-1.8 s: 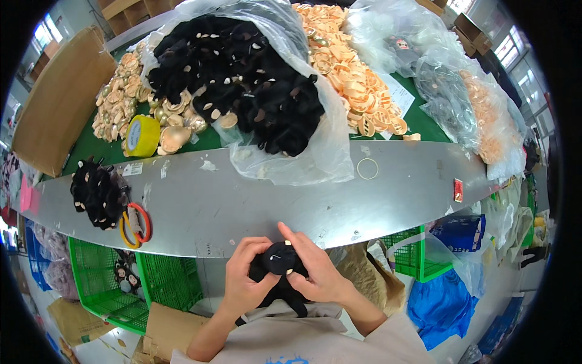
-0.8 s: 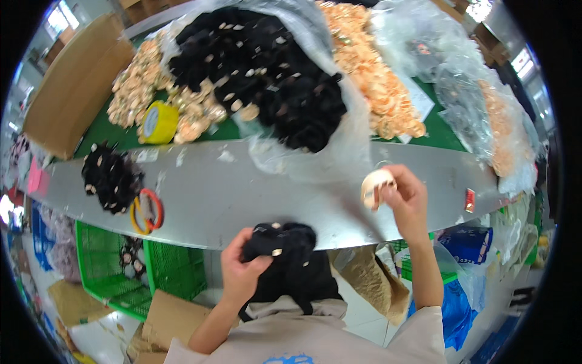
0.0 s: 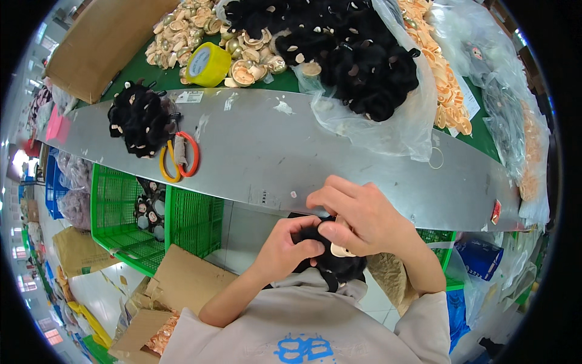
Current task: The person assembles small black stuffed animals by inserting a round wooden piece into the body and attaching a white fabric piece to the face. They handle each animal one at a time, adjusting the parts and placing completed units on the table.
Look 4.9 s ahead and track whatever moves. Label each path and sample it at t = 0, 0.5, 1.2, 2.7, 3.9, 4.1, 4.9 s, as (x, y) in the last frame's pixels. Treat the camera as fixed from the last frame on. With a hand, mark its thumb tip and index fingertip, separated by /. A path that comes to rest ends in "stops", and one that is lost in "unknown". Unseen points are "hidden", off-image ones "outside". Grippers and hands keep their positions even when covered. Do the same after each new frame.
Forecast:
black plush animal: (323, 244) (317, 242) (304, 221) (302, 245) (301, 257) (306, 248) (306, 226)
round cream slotted piece: (341, 242) (332, 240) (327, 223) (291, 253) (284, 251) (292, 242) (317, 228)
left hand: (323, 243)/(326, 237) (320, 254)/(320, 239) (307, 228)/(297, 213) (280, 221)/(294, 235) (273, 209)/(290, 245) (281, 210)/(303, 219) (314, 232)/(308, 203)
right hand: (318, 231)/(320, 207) (325, 229)/(325, 217) (310, 243)/(330, 191) (290, 258)/(300, 231) (293, 259)/(308, 254) (306, 248)/(318, 242) (308, 234)/(318, 208)

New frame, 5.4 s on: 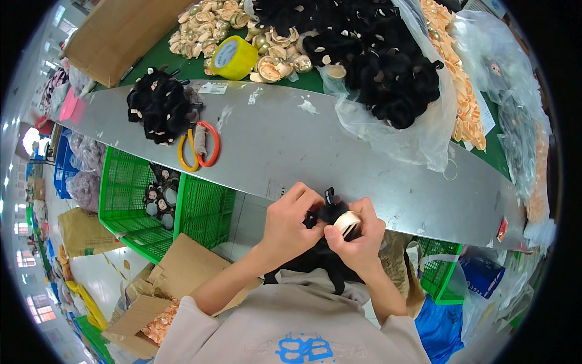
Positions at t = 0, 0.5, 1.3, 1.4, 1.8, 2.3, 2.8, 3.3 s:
black plush animal: (329, 217) (330, 216) (330, 200) (331, 201) (326, 204) (162, 106) (159, 97) (161, 95)
round cream slotted piece: (346, 225) (346, 221) (342, 196) hidden hidden hidden hidden hidden
left hand: (323, 212)/(316, 204) (324, 226)/(312, 228) (334, 204)/(325, 202) (334, 206)/(325, 205) (327, 209)/(316, 211) (146, 106)/(140, 108) (178, 100)/(166, 88) (275, 74)/(285, 63)
right hand: (324, 225)/(348, 214) (324, 224)/(351, 216) (349, 189)/(345, 181) (344, 183)/(337, 176) (337, 177)/(339, 170) (332, 298)/(332, 287) (359, 299)/(346, 286) (407, 295)/(373, 288)

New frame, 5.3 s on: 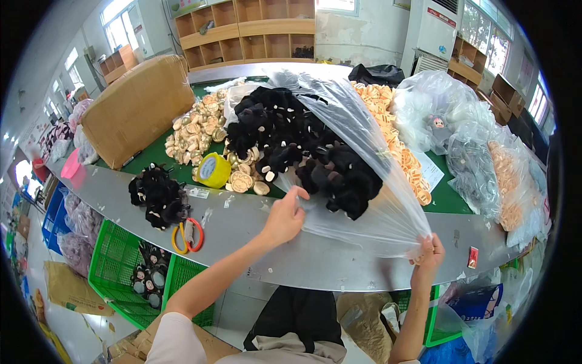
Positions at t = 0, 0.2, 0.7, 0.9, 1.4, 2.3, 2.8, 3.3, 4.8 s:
clear plastic bag of black plush animals: (320, 157) (321, 162) (305, 163) (311, 182) stops
round gold and cream face piece: hidden hidden hidden (281, 273) (292, 278) (314, 288) (308, 292) (296, 299) (312, 295)
black plush animal with brown horns: hidden hidden hidden hidden (308, 278) (284, 289) (275, 295) (264, 289) (261, 290)
left hand: (298, 208)/(302, 197) (311, 230)/(316, 221) (297, 263)/(300, 252) (291, 271)/(294, 259) (289, 287)/(294, 269) (274, 292)/(276, 276) (266, 296)/(272, 286) (271, 298)/(269, 281) (270, 293)/(269, 284)
right hand: (425, 237)/(416, 239) (430, 237)/(427, 240) (376, 225)/(386, 205) (344, 249)/(347, 230) (320, 289)/(323, 280) (295, 285)/(299, 288) (291, 285)/(293, 285) (275, 292)/(283, 289) (304, 289)/(312, 277)

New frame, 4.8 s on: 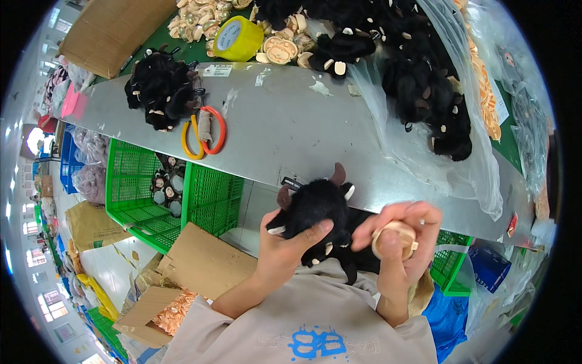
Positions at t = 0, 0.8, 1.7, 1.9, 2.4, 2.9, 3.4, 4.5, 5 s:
round gold and cream face piece: (395, 241) (390, 242) (373, 236) (362, 234) (361, 239) (364, 216) (350, 219) (371, 230) (364, 236)
black plush animal with brown horns: (316, 218) (316, 215) (325, 223) (319, 220) (324, 221) (329, 215) (325, 210) (340, 238) (339, 230)
left hand: (330, 225)/(327, 208) (325, 221)/(320, 204) (325, 224)/(329, 211) (321, 222)/(324, 209) (331, 231)/(330, 220) (338, 221)/(336, 216) (327, 215)/(332, 217) (337, 254)/(346, 240) (344, 236)/(341, 227)
right hand: (385, 228)/(398, 211) (370, 231)/(384, 207) (354, 234)/(353, 225) (346, 228)/(347, 222) (341, 229)/(355, 211) (348, 207)/(356, 195) (334, 225)/(346, 194) (377, 237)/(362, 205) (350, 239)/(364, 207)

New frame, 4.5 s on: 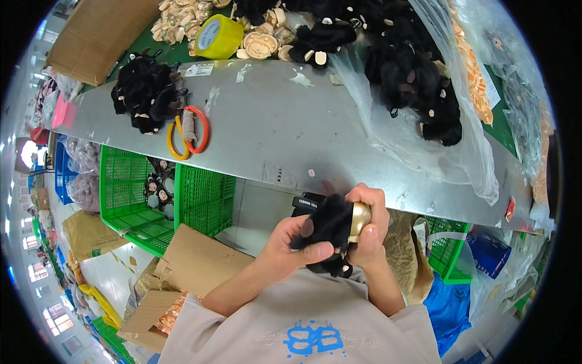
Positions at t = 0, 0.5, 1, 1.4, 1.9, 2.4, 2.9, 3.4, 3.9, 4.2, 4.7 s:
round gold and cream face piece: (359, 221) (353, 227) (352, 218) (347, 229) (347, 248) (342, 248) (332, 257) (311, 279) hidden hidden hidden
black plush animal with brown horns: (327, 230) (326, 222) (326, 221) (326, 224) (334, 237) (328, 236) (321, 241) (313, 261) (336, 228) (315, 248) (308, 243)
left hand: (326, 247)/(335, 232) (332, 228)/(329, 220) (329, 220)/(320, 216) (330, 229)/(321, 213) (328, 247)/(331, 227) (323, 246)/(328, 222) (313, 244)/(315, 224) (303, 276)/(305, 250) (305, 265)/(305, 233) (301, 265)/(308, 227) (299, 260)/(294, 225)
right hand: (365, 228)/(349, 195) (338, 232)/(350, 197) (337, 212)/(347, 190) (337, 235)/(346, 197) (361, 269)/(334, 216) (350, 267)/(334, 214) (328, 274)/(331, 237) (310, 280)/(331, 267) (361, 232)/(378, 186) (325, 268)/(338, 227) (312, 272)/(323, 241)

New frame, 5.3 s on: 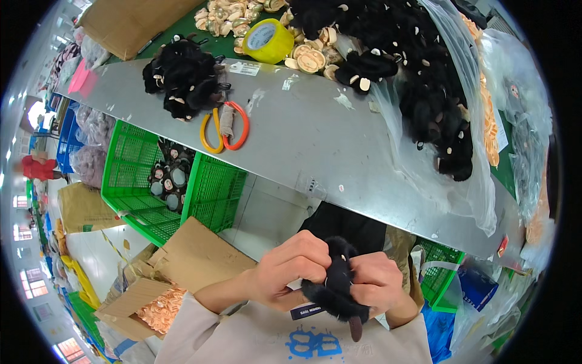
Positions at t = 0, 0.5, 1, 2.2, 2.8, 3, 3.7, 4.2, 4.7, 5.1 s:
black plush animal with brown horns: (335, 283) (343, 274) (346, 248) (347, 219) (345, 208) (355, 215) (340, 238) (339, 238) (336, 237) (340, 211)
round cream slotted piece: hidden hidden hidden hidden (498, 152) (515, 189) (356, 233) (357, 232) (356, 237) (348, 217)
left hand: (324, 285)/(321, 279) (337, 281)/(317, 273) (341, 260)/(347, 248) (333, 225)/(334, 204) (333, 216)/(328, 197) (341, 224)/(337, 205) (348, 248)/(346, 225) (344, 247)/(344, 220) (346, 236)/(342, 217) (329, 208)/(329, 207)
right hand: (340, 297)/(345, 291) (343, 281)/(353, 270) (336, 274)/(348, 266) (506, 168)/(502, 165) (499, 151)/(501, 151) (521, 198)/(513, 196) (355, 201)/(364, 207) (357, 204)/(359, 216) (367, 196)/(361, 221) (333, 213)/(360, 209)

